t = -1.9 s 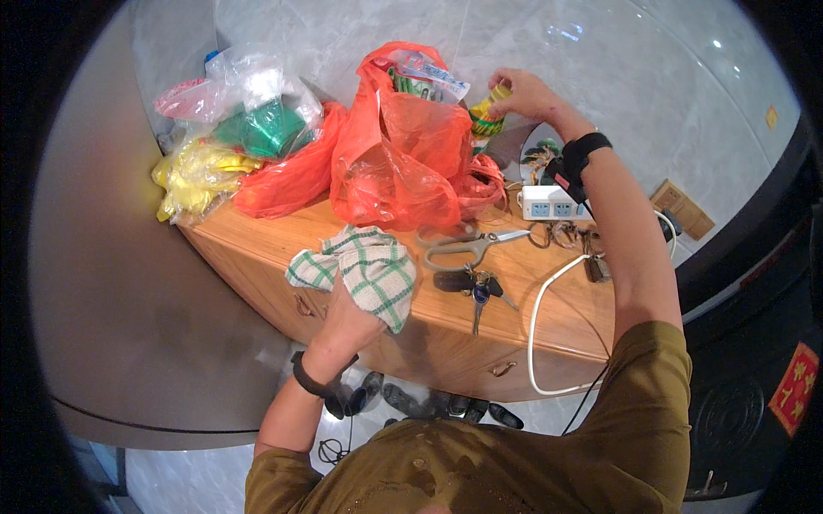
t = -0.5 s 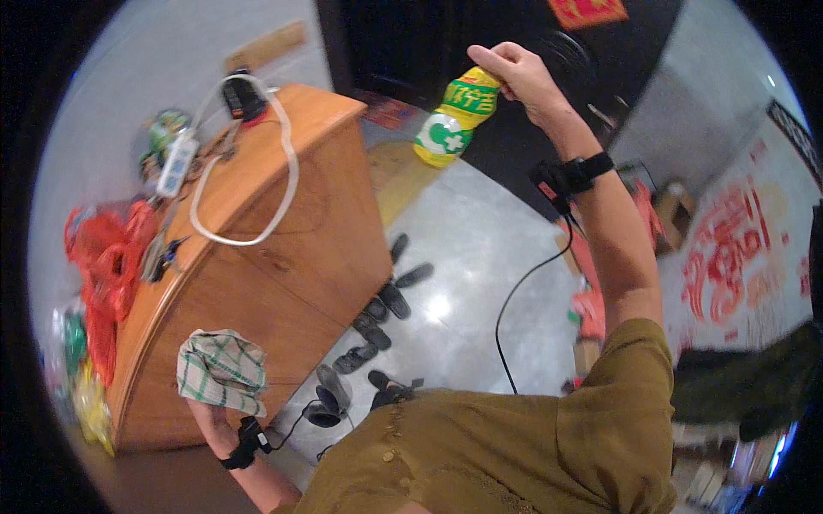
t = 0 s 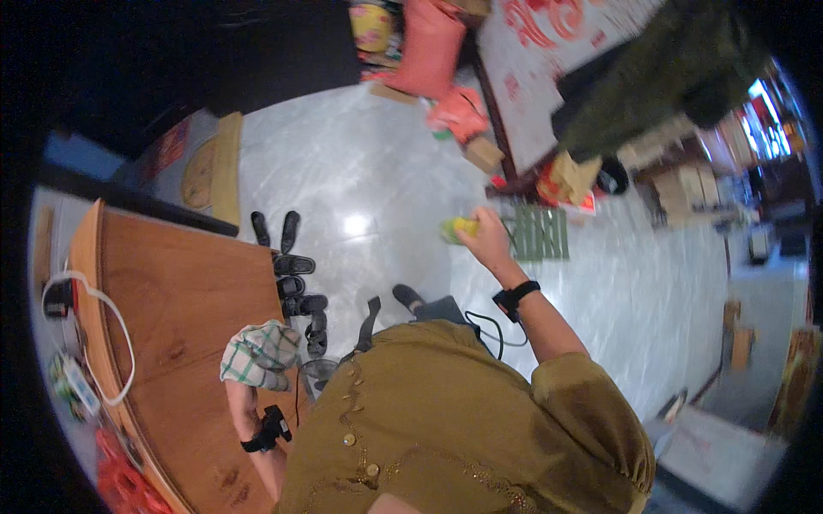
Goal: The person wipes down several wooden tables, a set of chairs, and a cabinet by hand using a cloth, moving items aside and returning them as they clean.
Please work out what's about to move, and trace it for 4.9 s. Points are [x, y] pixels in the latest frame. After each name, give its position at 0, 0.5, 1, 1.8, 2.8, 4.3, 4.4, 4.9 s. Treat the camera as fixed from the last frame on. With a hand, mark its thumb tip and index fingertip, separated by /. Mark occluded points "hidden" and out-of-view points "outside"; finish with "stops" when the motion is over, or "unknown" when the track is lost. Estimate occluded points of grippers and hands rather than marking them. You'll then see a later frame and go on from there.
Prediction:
white and green checked cloth: [261, 355] [340, 356] [457, 344] [446, 398] outside [168, 485] [168, 485] [171, 477]
yellow and green plastic bottle: [459, 229] [545, 385] [628, 267] hidden hidden hidden hidden hidden
large filled red plastic bag: [126, 478] [126, 478] [126, 478] [126, 478] [126, 478] [113, 445] [113, 445] [98, 441]
left hand: [244, 350]/[249, 341] [342, 348]/[349, 346] [462, 330]/[466, 332] [444, 407]/[444, 393] outside [162, 475]/[156, 474] [162, 474]/[156, 474] [170, 467]/[156, 465]
right hand: [461, 231]/[476, 222] [558, 379]/[568, 384] [635, 267]/[641, 272] [511, 286]/[508, 281] [260, 277]/[248, 273] unknown

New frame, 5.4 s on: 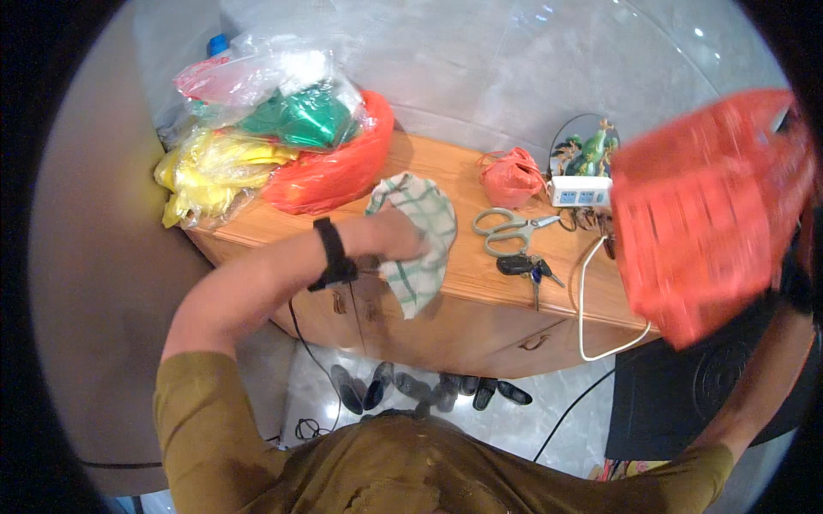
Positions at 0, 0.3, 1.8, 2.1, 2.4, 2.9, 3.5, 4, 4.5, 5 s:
white and green checked cloth: [419, 236] [433, 192] [377, 238] [377, 238] [377, 238] [377, 238] [358, 228] [291, 233] [300, 231] [301, 232]
large filled red plastic bag: [707, 212] [718, 387] hidden hidden [700, 439] [698, 429] [608, 191] [453, 121] [449, 139] [438, 141]
small knotted red plastic bag: [512, 177] [512, 177] [477, 165] [448, 126] [410, 128] [418, 132] [418, 132] hidden hidden hidden
left hand: [413, 245]/[398, 242] [437, 187]/[415, 189] [486, 177]/[485, 138] [438, 132]/[453, 106] [399, 131]/[413, 110] [429, 167]/[447, 143] [357, 257]/[367, 232] [289, 254]/[291, 230] [304, 246]/[305, 218] [306, 246]/[303, 217]
right hand: [753, 157]/[756, 146] [768, 335]/[776, 323] unknown

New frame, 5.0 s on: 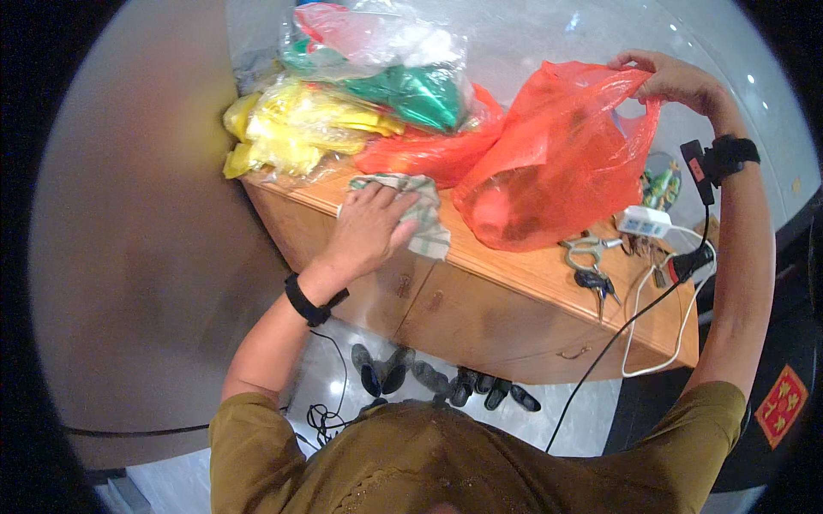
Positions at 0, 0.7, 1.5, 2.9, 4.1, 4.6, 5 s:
white and green checked cloth: [406, 211] [413, 205] [416, 212] [549, 285] [670, 311] [670, 336] [661, 289]
large filled red plastic bag: [556, 154] [572, 163] [551, 137] [568, 161] stops
grey-handled scissors: [589, 249] [589, 249] [589, 249] [611, 229] [609, 232] [609, 232] hidden
bunch of keys with black fob: [595, 283] [595, 283] hidden [575, 236] [603, 255] [603, 255] hidden
left hand: [415, 226]/[415, 196] [422, 220]/[423, 194] [420, 231]/[424, 205] [536, 314]/[564, 299] [683, 318]/[676, 304] [682, 350]/[683, 322] [677, 307]/[671, 273]
right hand: [636, 103]/[617, 73] [515, 270]/[512, 228] [492, 190]/[494, 153] [574, 247]/[576, 224] [593, 494]/[598, 488] [609, 487]/[612, 481] [623, 470]/[625, 465]

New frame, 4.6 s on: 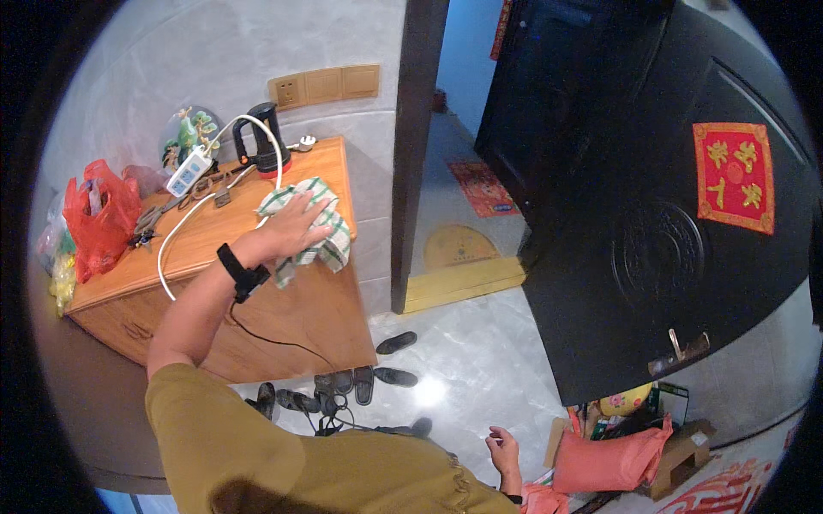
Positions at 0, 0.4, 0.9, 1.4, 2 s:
white and green checked cloth: [309, 229] [305, 189] [277, 223] [283, 251] [293, 210]
left hand: [328, 230]/[324, 198] [335, 189]/[315, 164] [293, 226]/[287, 190] [294, 248]/[276, 216] [296, 210]/[282, 181]
right hand: [489, 438]/[493, 427] [516, 403]/[518, 394] [558, 374]/[558, 369] [539, 347]/[535, 344] [527, 301]/[525, 299]

